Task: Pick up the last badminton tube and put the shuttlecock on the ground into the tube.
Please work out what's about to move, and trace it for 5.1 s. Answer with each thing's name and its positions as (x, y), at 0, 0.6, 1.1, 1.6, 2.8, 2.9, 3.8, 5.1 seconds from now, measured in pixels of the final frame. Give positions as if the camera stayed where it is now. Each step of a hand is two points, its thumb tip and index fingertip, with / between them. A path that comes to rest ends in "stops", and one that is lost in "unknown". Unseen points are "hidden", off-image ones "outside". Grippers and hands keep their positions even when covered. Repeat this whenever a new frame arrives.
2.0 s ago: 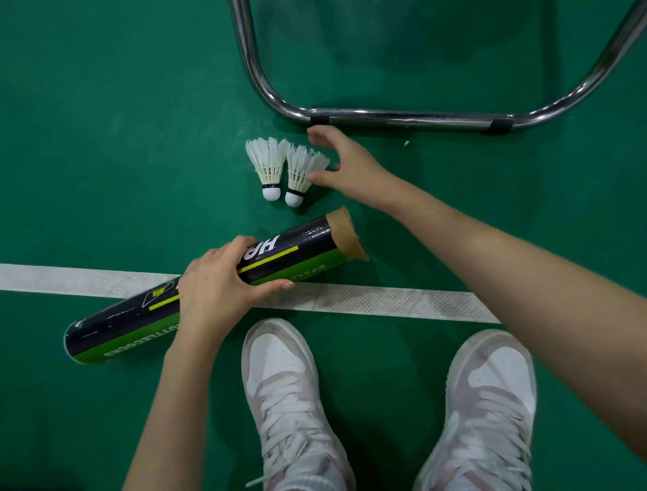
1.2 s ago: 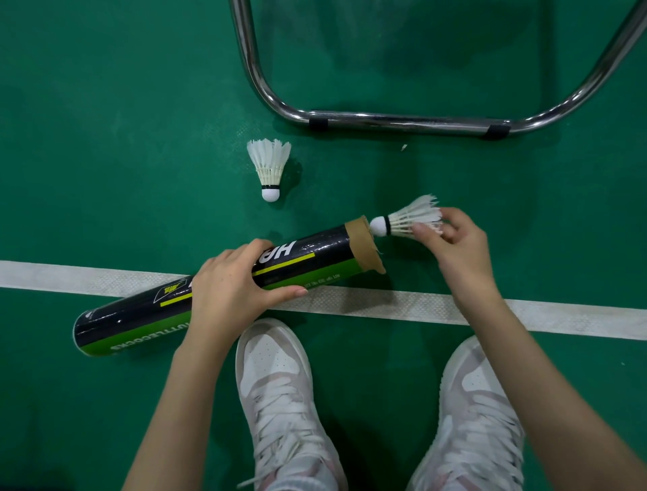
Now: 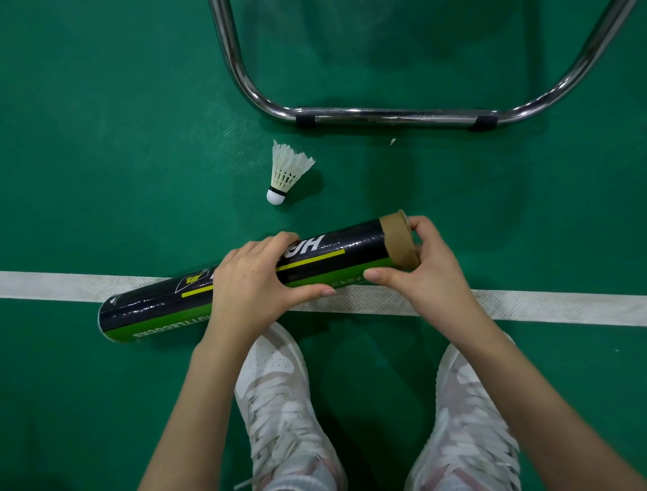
black and green shuttlecock tube: (258, 279) (260, 278) (256, 280) (215, 281) (190, 290) (199, 289) (262, 278) (265, 278)
white feather shuttlecock: (286, 172) (286, 172) (286, 172) (286, 172) (349, 164) (378, 172) hidden hidden
left hand: (337, 284)/(300, 245) (340, 285)/(303, 244) (343, 289)/(299, 247) (290, 270)/(256, 233) (266, 273)/(231, 243) (275, 274)/(239, 243) (346, 285)/(302, 243) (347, 285)/(305, 244)
right hand: (360, 271)/(386, 233) (363, 272)/(381, 231) (360, 270)/(375, 235) (342, 222)/(343, 197) (363, 170)/(363, 162) (390, 179)/(392, 173) (371, 265)/(400, 241) (378, 266)/(402, 235)

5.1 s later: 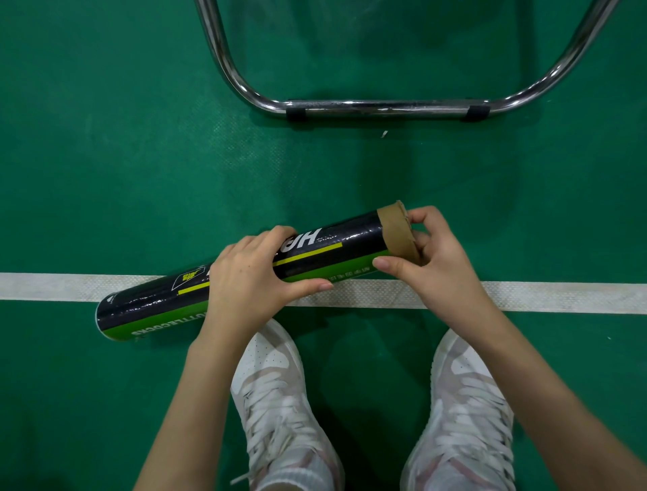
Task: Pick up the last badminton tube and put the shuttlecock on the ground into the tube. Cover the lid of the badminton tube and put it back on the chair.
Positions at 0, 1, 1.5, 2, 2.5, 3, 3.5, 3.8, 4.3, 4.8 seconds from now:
black and green shuttlecock tube: (257, 274) (256, 258) (180, 117) hidden hidden hidden hidden hidden hidden hidden
left hand: (339, 280)/(297, 239) (338, 268)/(298, 210) (382, 126)/(288, 23) unknown
right hand: (370, 260)/(393, 228) (381, 230)/(393, 213) outside unknown

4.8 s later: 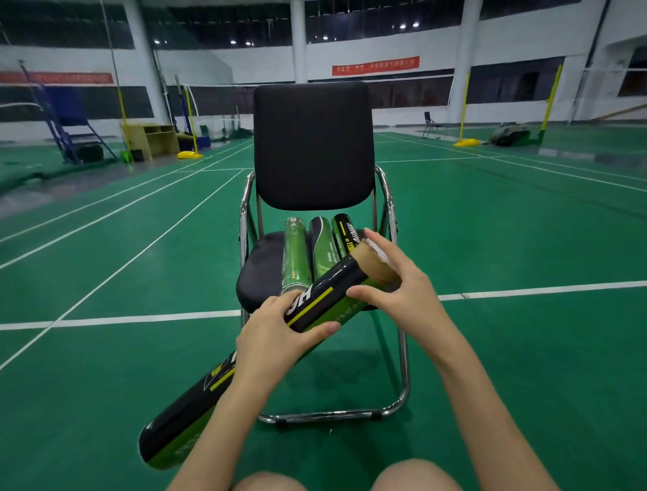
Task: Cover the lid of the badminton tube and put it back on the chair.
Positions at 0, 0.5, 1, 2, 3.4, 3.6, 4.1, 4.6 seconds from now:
black and green shuttlecock tube: (269, 352) (286, 354) (333, 377) (337, 391) (328, 397) (324, 400) (281, 380) (231, 354)
white plastic tube lid: (377, 251) (367, 257) (345, 261) (331, 281) (326, 287) (320, 288) (294, 256) (276, 230)
left hand: (338, 321)/(313, 291) (340, 331)/(317, 310) (360, 348)/(322, 260) (360, 361)/(328, 278) (347, 368)/(327, 286) (342, 366)/(324, 288) (311, 339)/(296, 253) (281, 315)/(262, 206)
right hand: (345, 289)/(360, 227) (340, 286)/(347, 234) (338, 285)/(344, 254) (327, 301)/(332, 281) (325, 314)/(337, 290) (323, 312)/(333, 295) (297, 283)/(305, 259) (276, 241)/(273, 225)

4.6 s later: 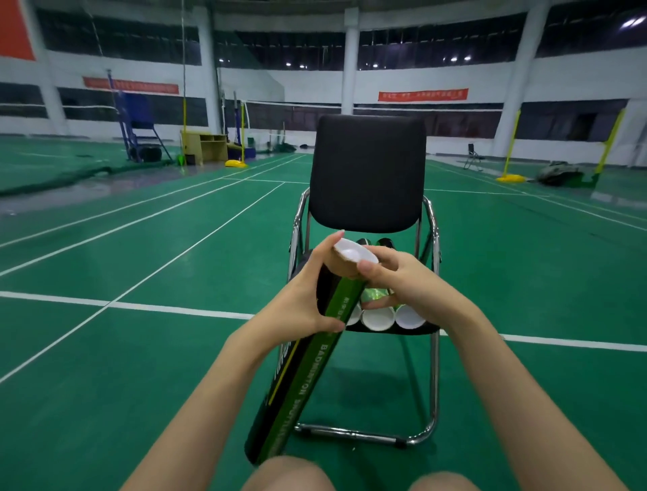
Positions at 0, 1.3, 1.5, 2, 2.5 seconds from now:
black and green shuttlecock tube: (306, 352) (322, 265) stops
white plastic tube lid: (355, 252) (332, 277) (331, 281) (318, 291) (318, 299)
left hand: (348, 326)/(347, 231) (320, 276)/(326, 253) (321, 279)/(329, 257) (312, 288)/(321, 276) (335, 312)/(331, 287)
right hand: (355, 262)/(348, 247) (334, 288)/(337, 260) (341, 283)/(337, 267) (330, 296)/(326, 275) (333, 297)/(327, 282)

